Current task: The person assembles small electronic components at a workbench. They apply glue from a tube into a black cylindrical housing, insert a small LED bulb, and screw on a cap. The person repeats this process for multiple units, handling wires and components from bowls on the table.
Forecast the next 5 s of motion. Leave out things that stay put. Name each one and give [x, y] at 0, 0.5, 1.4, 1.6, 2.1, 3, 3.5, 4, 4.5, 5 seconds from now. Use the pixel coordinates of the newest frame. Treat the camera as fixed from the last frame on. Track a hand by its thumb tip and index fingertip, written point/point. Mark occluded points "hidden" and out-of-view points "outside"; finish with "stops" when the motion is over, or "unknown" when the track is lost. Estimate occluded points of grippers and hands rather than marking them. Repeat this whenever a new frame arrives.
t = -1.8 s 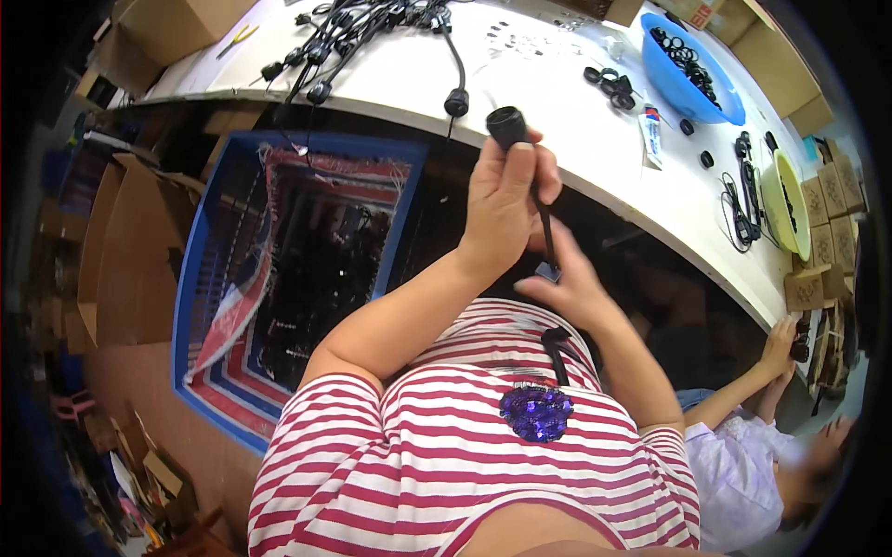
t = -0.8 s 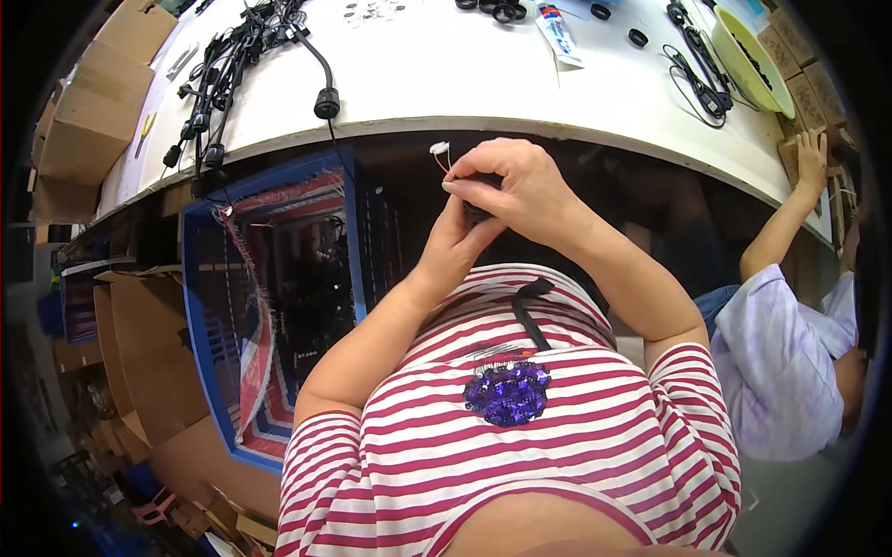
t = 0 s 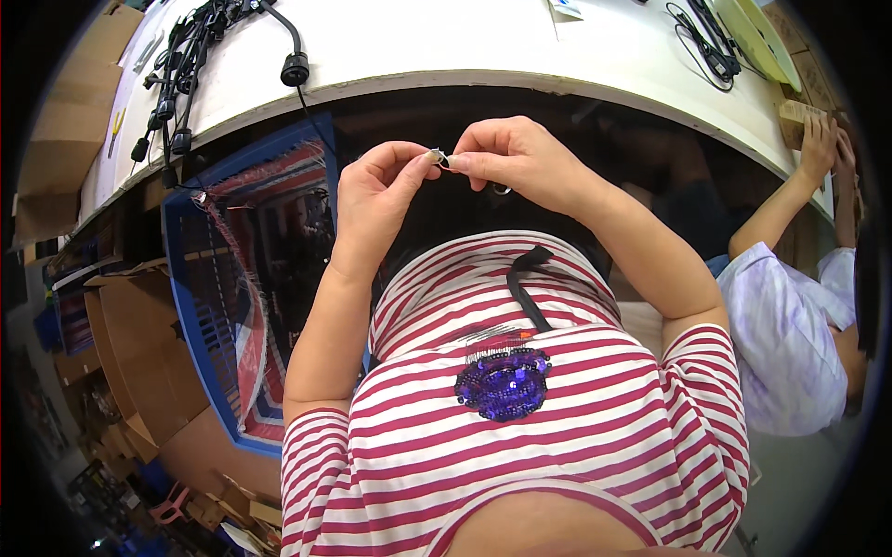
black lamp housing with gooseneck cable and LED: [499, 182] [517, 183] [512, 168] [510, 174] [510, 177] [476, 125] [388, 106] [410, 93] [433, 112] [452, 165]
white glue tube: [566, 7] [566, 7] [566, 7] [566, 7] [566, 7] [566, 7] [566, 7] [551, 1] [497, 66] [518, 120]
left hand: [430, 159]/[433, 155] [443, 166]/[448, 165] [436, 151]/[440, 155] [430, 146]/[434, 150] [431, 153]/[438, 157] [478, 139]/[483, 103] [425, 97]/[426, 103] [462, 88]/[454, 81] [493, 124]/[487, 113] [500, 176]/[493, 169]
right hand: [457, 163]/[462, 174] [475, 163]/[478, 176] [479, 158]/[478, 150] [469, 167]/[464, 157] [469, 172]/[463, 161] [505, 111]/[507, 103] [539, 1]/outside outside [503, 110]/[491, 81] [509, 122]/[499, 116]

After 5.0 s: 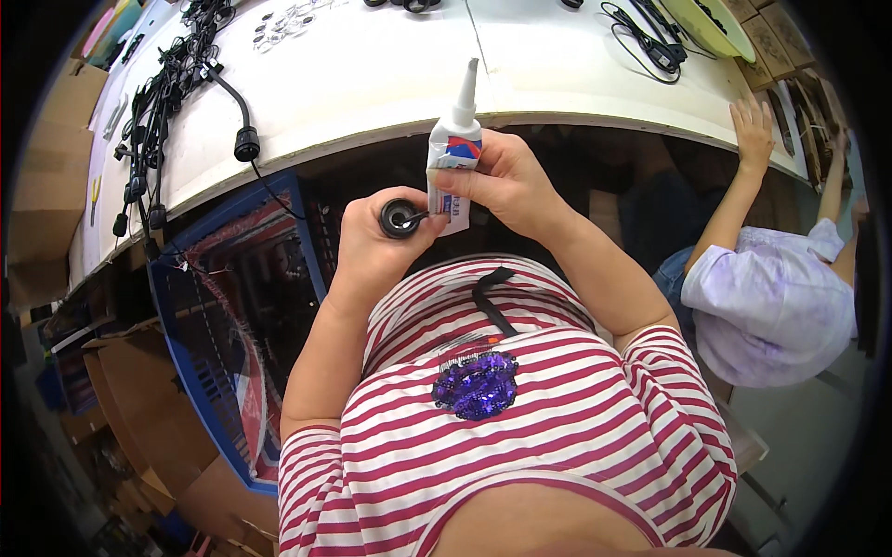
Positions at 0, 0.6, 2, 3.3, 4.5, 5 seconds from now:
black lamp housing with gooseneck cable and LED: [400, 219] [384, 192] [394, 193] [407, 211] [395, 151] [349, 111]
white glue tube: [453, 167] [453, 200] [482, 208] [528, 222] [503, 54] outside
left hand: [445, 223]/[439, 216] [434, 189]/[428, 162] [443, 207]/[416, 166] [437, 219]/[422, 211] [415, 172]/[418, 131] [375, 122]/[379, 81]
right hand: [442, 175]/[435, 166] [442, 169]/[457, 182] [464, 169]/[470, 181] [455, 183]/[453, 228] [489, 13]/[489, 34] [465, 107]/[473, 121]

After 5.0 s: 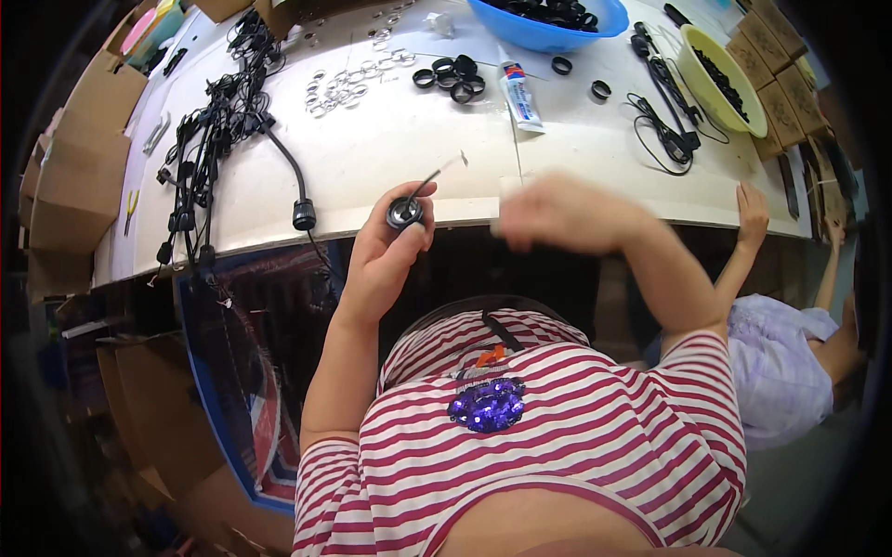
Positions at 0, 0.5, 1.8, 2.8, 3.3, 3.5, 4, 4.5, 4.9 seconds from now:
black lamp housing with gooseneck cable and LED: [404, 213] [440, 210] [357, 187] [394, 208] [433, 214] [438, 214] [438, 213] [411, 213] [413, 212]
small clear lens: hidden hidden hidden hidden [435, 208] [440, 208] [439, 206] [412, 206] [413, 206]
black ring cap: [461, 93] [461, 93] [461, 93] [461, 93] [461, 93] [461, 93] [461, 93] [467, 90] [461, 152]
left hand: [427, 230]/[429, 184] [469, 232]/[463, 174] [382, 199]/[374, 163] [392, 220]/[416, 191] [444, 232]/[451, 207] [448, 234]/[454, 215] [448, 231]/[456, 210] [424, 231]/[434, 207] [424, 231]/[436, 208]
right hand: [500, 212]/[504, 219] [461, 281]/[466, 287] [399, 110]/[394, 96] [407, 144]/[413, 135] [454, 218]/[432, 197] [459, 216]/[434, 194] [468, 203]/[438, 164] [465, 105]/[463, 78] [445, 137]/[460, 139]

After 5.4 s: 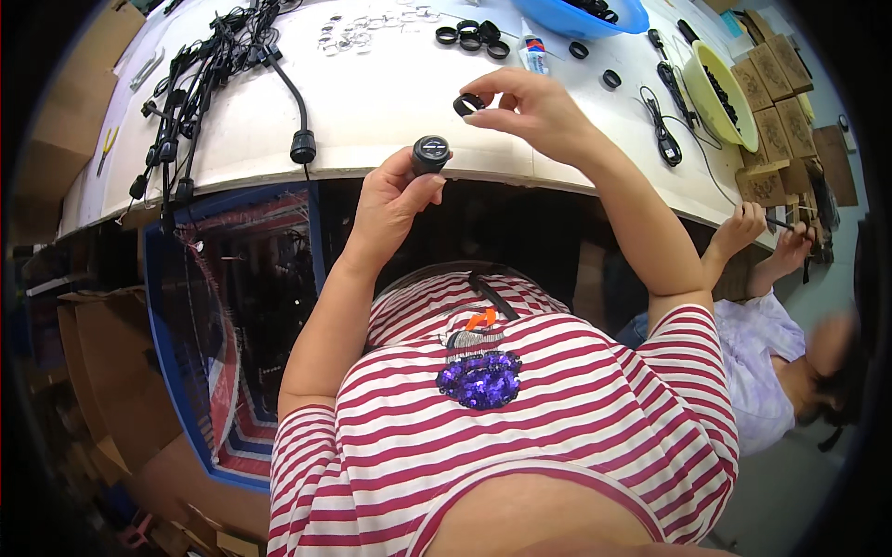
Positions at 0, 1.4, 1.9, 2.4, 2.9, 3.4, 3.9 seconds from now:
black lamp housing with gooseneck cable and LED: [431, 155] [463, 180] [390, 108] [714, 129] [676, 69] [656, 44] [651, 41]
black ring cap: [468, 104] [491, 166] [397, 91] hidden hidden hidden hidden
left hand: [439, 175]/[447, 157] [466, 195]/[468, 189] [405, 119]/[435, 115] [384, 128]/[414, 105] [381, 152]/[402, 126] [362, 155]/[369, 135] [167, 138]/[162, 134]
right hand: [476, 121]/[466, 95] [490, 191]/[497, 157] [465, 203]/[468, 183] [743, 87]/[702, 59] unknown

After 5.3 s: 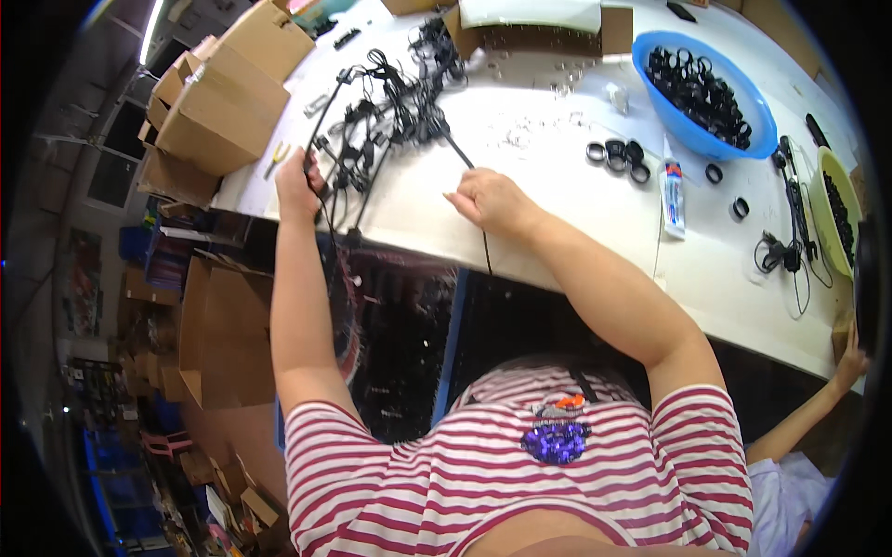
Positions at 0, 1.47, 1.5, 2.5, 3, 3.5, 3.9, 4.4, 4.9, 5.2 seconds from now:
black lamp housing with gooseneck cable and LED: [307, 173] [441, 219] [452, 234] [491, 259] [447, 250] [506, 267] [556, 343] [582, 366] [586, 375] [591, 373]
black lamp housing with gooseneck cable and LED: [478, 191] [483, 214] stops
left hand: [302, 150]/[313, 155] [375, 282]/[430, 254] [385, 282]/[439, 251] [435, 322]/[458, 278] [405, 326]/[425, 270] [451, 347]/[472, 309] [563, 353]/[576, 330] [565, 359]/[565, 326] [541, 339]/[543, 333] [546, 344]/[552, 340]
right hand: [450, 201]/[466, 211] [561, 344]/[569, 349] [567, 349]/[575, 354] [562, 341]/[565, 325] [554, 349]/[551, 338] [564, 342]/[559, 328] [566, 351]/[559, 322] [574, 349]/[574, 345] stops

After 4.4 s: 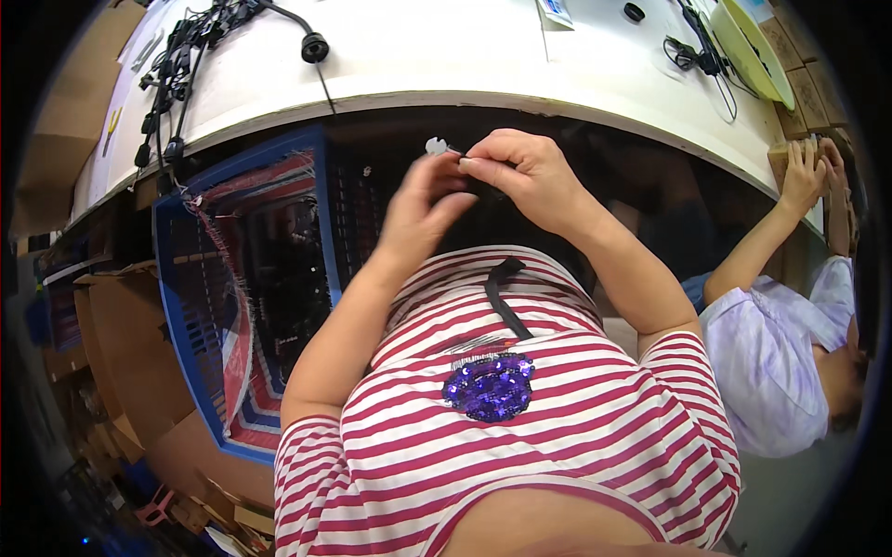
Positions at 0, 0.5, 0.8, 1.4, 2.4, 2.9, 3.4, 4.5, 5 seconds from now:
black lamp housing with gooseneck cable and LED: [491, 188] [499, 200] [505, 196] [510, 205] hidden hidden hidden hidden [462, 180]
left hand: [465, 194]/[452, 153] [424, 170]/[425, 163] [433, 172]/[440, 171] [441, 180]/[458, 174] [456, 191]/[452, 195] [457, 187]/[461, 187] [456, 178]/[463, 178] [458, 175]/[460, 183] [480, 202]/[459, 143]
right hand: [472, 167]/[471, 166] [467, 172]/[467, 178] [468, 168]/[471, 172] [477, 179]/[479, 181] [486, 189]/[491, 186] [486, 191]/[485, 189] [484, 178]/[478, 167] [480, 180]/[476, 169] [476, 138]/[470, 129]

